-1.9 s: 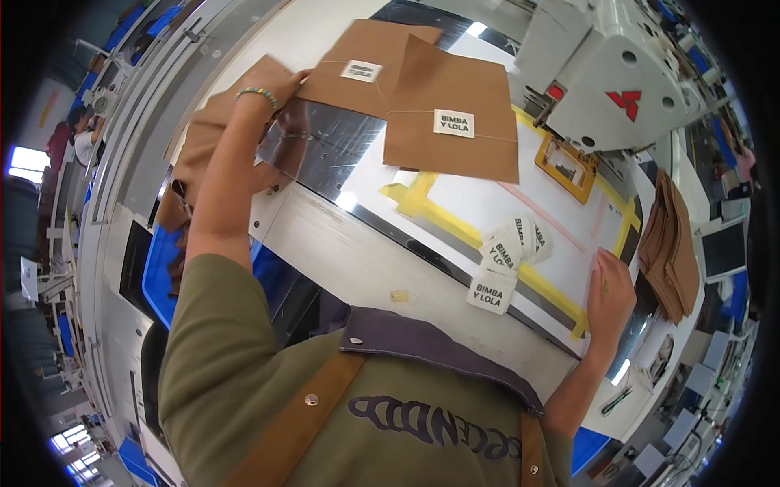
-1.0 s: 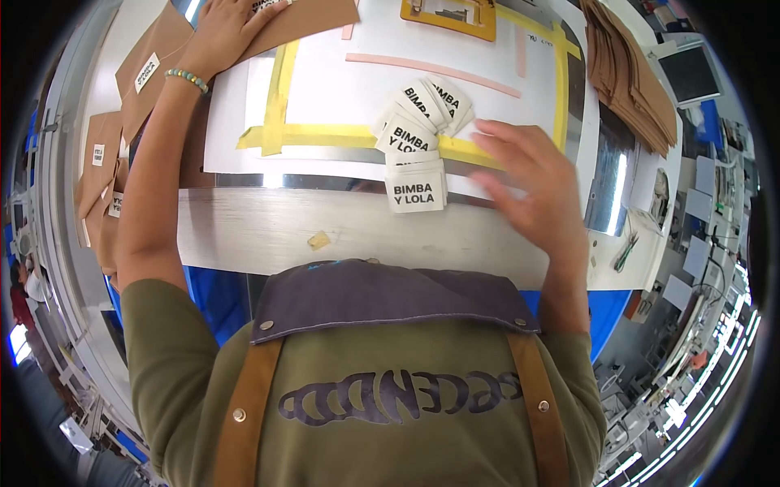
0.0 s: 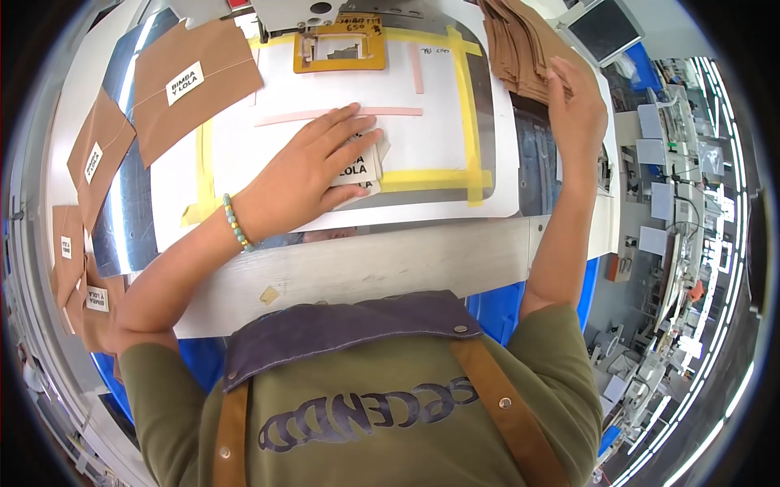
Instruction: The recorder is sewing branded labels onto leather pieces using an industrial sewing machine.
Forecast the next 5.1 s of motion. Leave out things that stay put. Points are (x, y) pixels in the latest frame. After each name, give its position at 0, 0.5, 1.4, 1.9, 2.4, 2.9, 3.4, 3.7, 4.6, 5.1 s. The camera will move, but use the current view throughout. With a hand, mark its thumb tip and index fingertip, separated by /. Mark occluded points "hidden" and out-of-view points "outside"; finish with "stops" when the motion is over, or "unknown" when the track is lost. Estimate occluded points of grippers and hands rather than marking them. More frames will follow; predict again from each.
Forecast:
brown leather piece: hidden hidden hidden hidden hidden (535, 25) (478, 35) (421, 59) (399, 77) (377, 70)
right hand: (547, 74)/(548, 65) (548, 65)/(555, 62) (551, 61)/(555, 61) (561, 64)/(560, 61) (562, 65)/(560, 61) (576, 50)/(573, 48) (450, 75)/(445, 71) (373, 126)/(367, 107) (410, 145)/(414, 101) (431, 105)/(416, 78)

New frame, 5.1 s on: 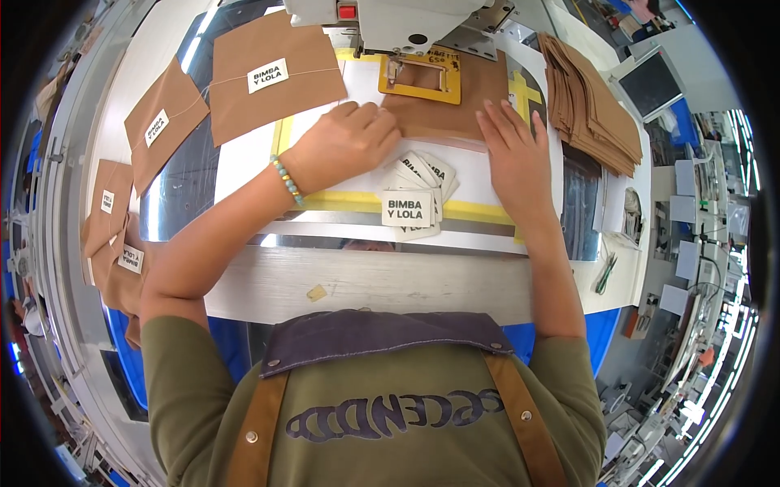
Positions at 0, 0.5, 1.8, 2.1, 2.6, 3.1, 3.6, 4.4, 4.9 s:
brown leather piece with label: (272, 77) (272, 77) (272, 77) (272, 77) (270, 63) stops
brown leather piece: (448, 103) (474, 107) (413, 99) stops
white BIMBA Y LOLA label: (406, 208) (406, 208) (406, 208) (406, 208) (406, 208) (406, 208) (406, 208) (415, 180) (406, 159)
left hand: (375, 140)/(376, 138) (389, 139)/(399, 131) (343, 157)/(351, 115) (344, 157)/(341, 115) (289, 129)/(276, 97) (333, 163)/(348, 107) (333, 167)/(343, 115) (352, 183)/(376, 142) (393, 168)/(397, 145)
right hand: (492, 144)/(483, 117) (539, 144)/(530, 131) (466, 176)/(474, 132) (464, 177)/(471, 133) unknown

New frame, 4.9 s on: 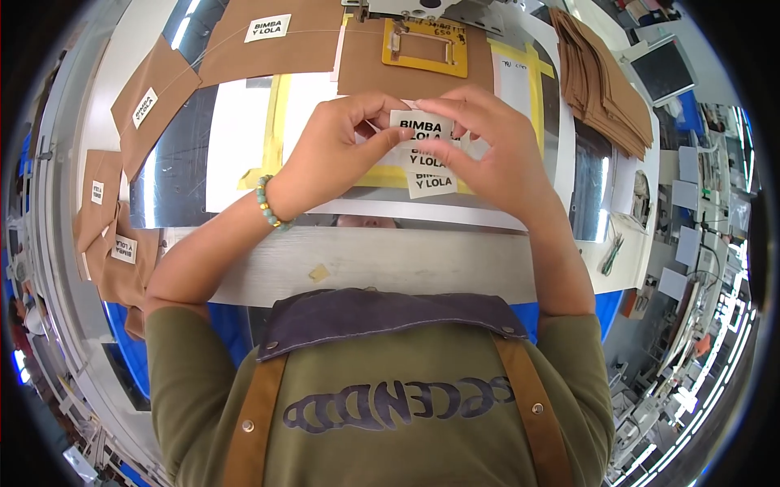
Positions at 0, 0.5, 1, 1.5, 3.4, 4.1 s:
white BIMBA Y LOLA label: (420, 129) (432, 45) (431, 47) (425, 48) (426, 30) (388, 41)
left hand: (404, 139)/(407, 114) (368, 93)/(378, 64) (397, 89)/(415, 53) (391, 81)/(402, 53) (347, 65)/(363, 42) (366, 75)/(386, 50)
right hand: (424, 146)/(423, 107) (437, 34)/(437, 30) (435, 40)/(427, 36) (455, 61)/(437, 54) (491, 116)/(492, 95) (464, 130)/(467, 124)

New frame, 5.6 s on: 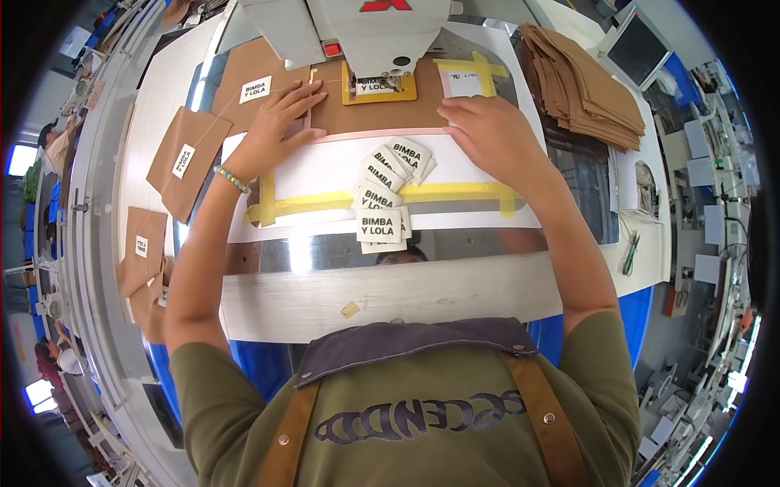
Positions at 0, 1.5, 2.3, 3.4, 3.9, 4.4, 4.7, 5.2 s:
brown leather piece with label: (256, 88) (211, 91) (203, 101) stops
brown leather piece: (378, 102) (281, 114) (302, 92) (271, 114) stops
brown leather piece: hidden hidden (584, 70) (480, 135) (446, 143) (450, 120) (456, 115) (414, 115)
white BIMBA Y LOLA label: (375, 85) (271, 112) hidden (266, 106) stops
left hand: (320, 134)/(322, 92) (205, 151)/(221, 131) (291, 111)/(277, 87) (398, 149)/(402, 144) (360, 153)/(373, 138) (380, 169)/(394, 135) (389, 157)/(414, 130) (372, 164)/(369, 134)
right hand: (448, 129)/(448, 118) (539, 126)/(541, 113) (605, 84)/(601, 77) (455, 98)/(453, 69) (479, 152)/(482, 112) (459, 105)/(457, 71) (477, 103)/(485, 73) (472, 116)/(475, 81)

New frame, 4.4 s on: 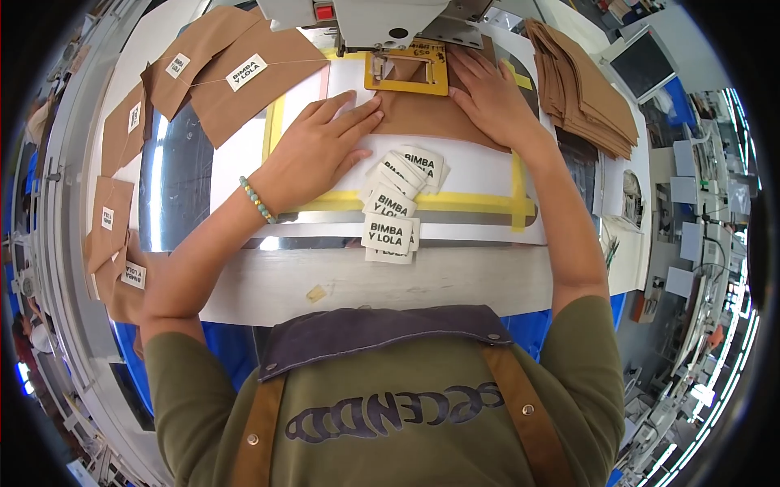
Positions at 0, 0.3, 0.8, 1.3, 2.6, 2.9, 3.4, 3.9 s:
brown leather piece: (439, 103) (445, 100) (401, 95) (400, 91) (392, 93) (397, 98) stops
pile of white BIMBA Y LOLA labels: (397, 203) (397, 203) (397, 203) (397, 203) (397, 203) (397, 203) (399, 202) (402, 182)
left hand: (359, 147)/(378, 112) (370, 135)/(399, 109) (351, 141)/(351, 109) (348, 159)/(355, 123) (339, 154)/(350, 120) (333, 151)/(345, 121) (343, 153)/(353, 123) (385, 212)/(392, 150)
right hand: (450, 89)/(453, 54) (469, 90)/(482, 61) (462, 102)/(470, 67) (458, 154)/(474, 109) (461, 165)/(459, 126) (461, 166)/(460, 127) (393, 256)/(367, 207) (437, 194)/(414, 149)

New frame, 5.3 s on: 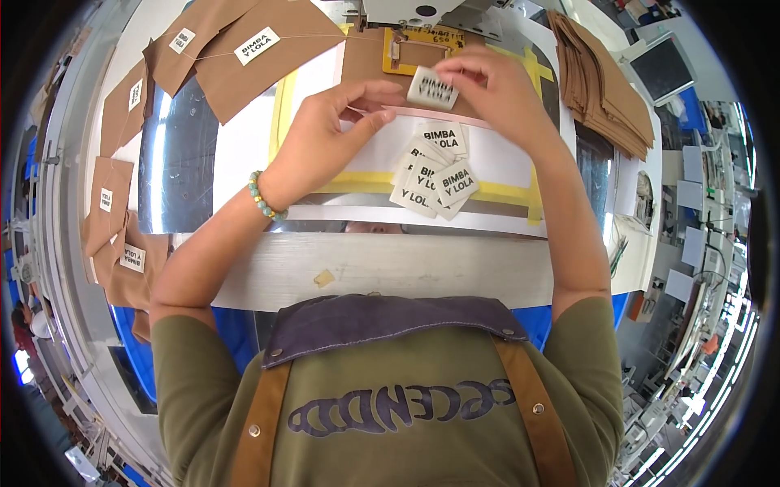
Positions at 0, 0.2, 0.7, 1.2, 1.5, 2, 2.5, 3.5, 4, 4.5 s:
white BIMBA Y LOLA label: (434, 89) (439, 57) (425, 58) (423, 56) (420, 56) (420, 55) (421, 49) (423, 40) (384, 51) (385, 52)
left hand: (390, 117)/(397, 102) (380, 106)/(389, 77) (401, 95)/(413, 61) (389, 87)/(402, 57) (377, 88)/(391, 54) (368, 86)/(377, 51) (351, 83)/(361, 52) (374, 89)/(387, 50) (367, 89)/(382, 59) (369, 88)/(383, 60)
right hand: (442, 80)/(437, 73) (443, 45)/(441, 38) (422, 46)/(421, 39) (459, 70)/(442, 62) (450, 71)/(429, 62) (454, 69)/(413, 59) (451, 65)/(412, 53) (518, 139)/(509, 118) (510, 134)/(500, 121) (511, 133)/(503, 120)

